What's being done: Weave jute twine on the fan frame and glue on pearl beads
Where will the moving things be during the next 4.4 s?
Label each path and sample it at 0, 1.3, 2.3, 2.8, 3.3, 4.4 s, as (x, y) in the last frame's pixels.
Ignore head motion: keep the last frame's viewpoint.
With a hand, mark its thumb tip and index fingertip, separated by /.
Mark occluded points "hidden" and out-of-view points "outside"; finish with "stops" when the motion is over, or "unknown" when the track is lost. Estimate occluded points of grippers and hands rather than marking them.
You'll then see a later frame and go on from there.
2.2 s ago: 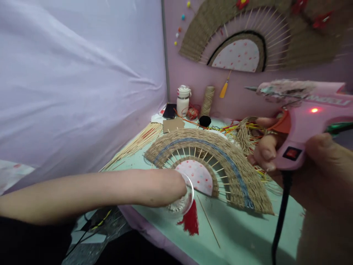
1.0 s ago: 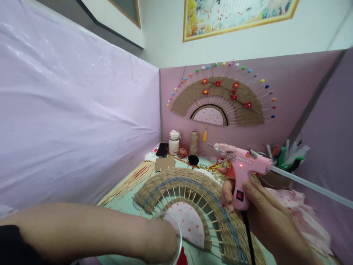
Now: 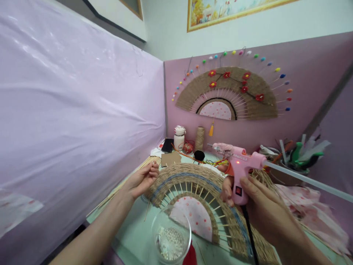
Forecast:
pink hot glue gun: (239, 165) (219, 167) (216, 172) (216, 173) (217, 174) (217, 176)
small white pearl bead: (153, 165) (192, 151) (189, 151) stops
left hand: (154, 164)/(154, 162) (191, 152)/(192, 150) (188, 152)/(189, 152) (189, 153)/(188, 151) (190, 151)/(190, 154) (190, 151)/(190, 154)
right hand: (238, 174)/(231, 189) (217, 174)/(209, 174) (213, 179)/(204, 181) unknown

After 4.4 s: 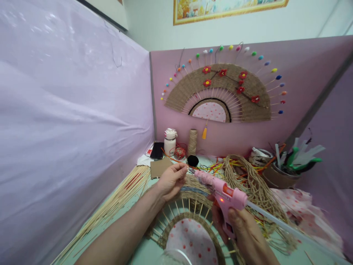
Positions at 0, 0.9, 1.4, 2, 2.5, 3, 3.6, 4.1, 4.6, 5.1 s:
pink hot glue gun: (224, 199) (225, 201) (225, 201) (224, 201) (224, 201) (226, 202) (233, 200) stops
small white pearl bead: (187, 167) (186, 168) (187, 170) (187, 169) (186, 169) (178, 162) (167, 171) stops
left hand: (189, 167)/(188, 169) (188, 169)/(188, 170) (189, 170)/(188, 171) (188, 170)/(188, 171) (188, 170)/(187, 171) (179, 161)/(178, 163) (169, 172)/(167, 172) stops
right hand: (224, 206)/(211, 215) (228, 208)/(211, 219) (228, 209)/(214, 219) (228, 210)/(220, 231) (229, 210)/(217, 222) (230, 211)/(222, 234) (238, 211)/(214, 212) (236, 210)/(213, 215) stops

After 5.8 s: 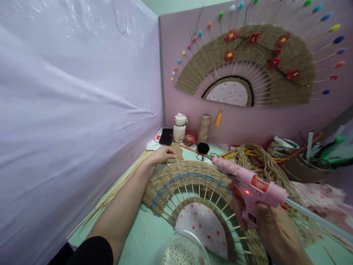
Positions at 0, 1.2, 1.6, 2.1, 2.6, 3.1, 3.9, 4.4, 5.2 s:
pink hot glue gun: (252, 189) (250, 190) (250, 189) (259, 188) (280, 181) (262, 180) (250, 182) (245, 182) (240, 182)
left hand: (178, 157)/(177, 159) (178, 158)/(176, 159) (178, 157)/(176, 158) (163, 140)/(162, 136) (162, 137)/(162, 131) (183, 150)/(183, 143) (196, 158)/(201, 152) (193, 150)/(195, 154) (200, 152)/(197, 153)
right hand: (256, 200)/(241, 222) (256, 201)/(242, 226) (255, 200)/(242, 225) (269, 198)/(235, 201) (292, 195)/(246, 187) (270, 190)/(235, 184) (255, 190)/(227, 193) (249, 191)/(238, 213) (245, 192)/(236, 214)

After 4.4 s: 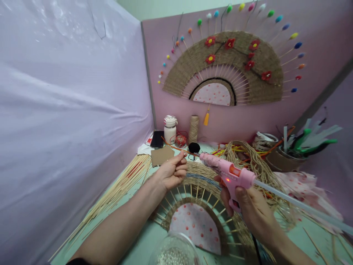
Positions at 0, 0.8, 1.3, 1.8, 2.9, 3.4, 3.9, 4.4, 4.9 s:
small white pearl bead: (185, 154) (186, 154) (187, 154) (188, 154) (189, 154) (189, 154) (189, 154) (192, 158) (191, 158)
left hand: (182, 151)/(184, 155) (188, 153)/(186, 154) (187, 152)/(186, 155) (189, 154)/(188, 154) (191, 156)/(189, 153) (190, 155)/(188, 156) (189, 155)/(186, 154) (192, 157)/(190, 158) (192, 157)/(190, 158)

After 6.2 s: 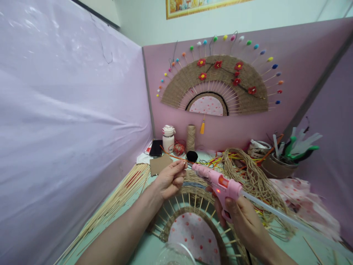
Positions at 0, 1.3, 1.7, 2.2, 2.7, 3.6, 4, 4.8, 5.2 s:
pink hot glue gun: (220, 187) (219, 190) (219, 190) (218, 190) (219, 190) (218, 190) (226, 192) (248, 181) (247, 182)
small white pearl bead: (184, 163) (185, 165) (185, 165) (185, 165) (185, 166) (185, 166) (176, 159) (174, 163) (174, 163)
left hand: (185, 163)/(184, 164) (186, 163)/(184, 168) (186, 164)/(184, 168) (187, 164)/(184, 169) (187, 164)/(184, 169) (186, 164)/(184, 168) (179, 157)/(177, 161) (182, 166)/(178, 165) (183, 167)/(177, 166)
right hand: (225, 196)/(219, 218) (224, 200)/(220, 219) (224, 201)/(221, 220) (223, 199)/(221, 218) (223, 200)/(221, 220) (223, 200)/(221, 220) (232, 203)/(221, 217) (256, 192)/(226, 190) (255, 194)/(225, 188)

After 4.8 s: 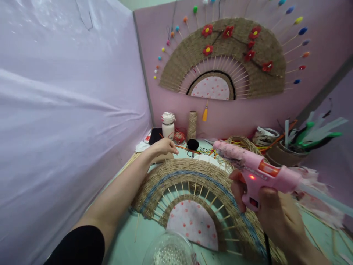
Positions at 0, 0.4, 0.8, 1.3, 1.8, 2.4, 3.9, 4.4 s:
pink hot glue gun: (256, 173) (256, 174) (255, 174) (253, 175) (252, 175) (250, 175) (242, 176) (240, 176)
left hand: (181, 154)/(177, 153) (182, 156)/(176, 154) (182, 156)/(176, 155) (181, 156)/(177, 155) (179, 151)/(175, 153) (178, 146)/(175, 148) (185, 151)/(187, 146) (184, 151)/(186, 148)
right hand: (267, 186)/(229, 181) (266, 188)/(228, 179) (263, 186)/(227, 178) (262, 188)/(228, 180) (261, 189)/(228, 179) (262, 189)/(224, 182) (247, 185)/(220, 184) (246, 186)/(220, 191)

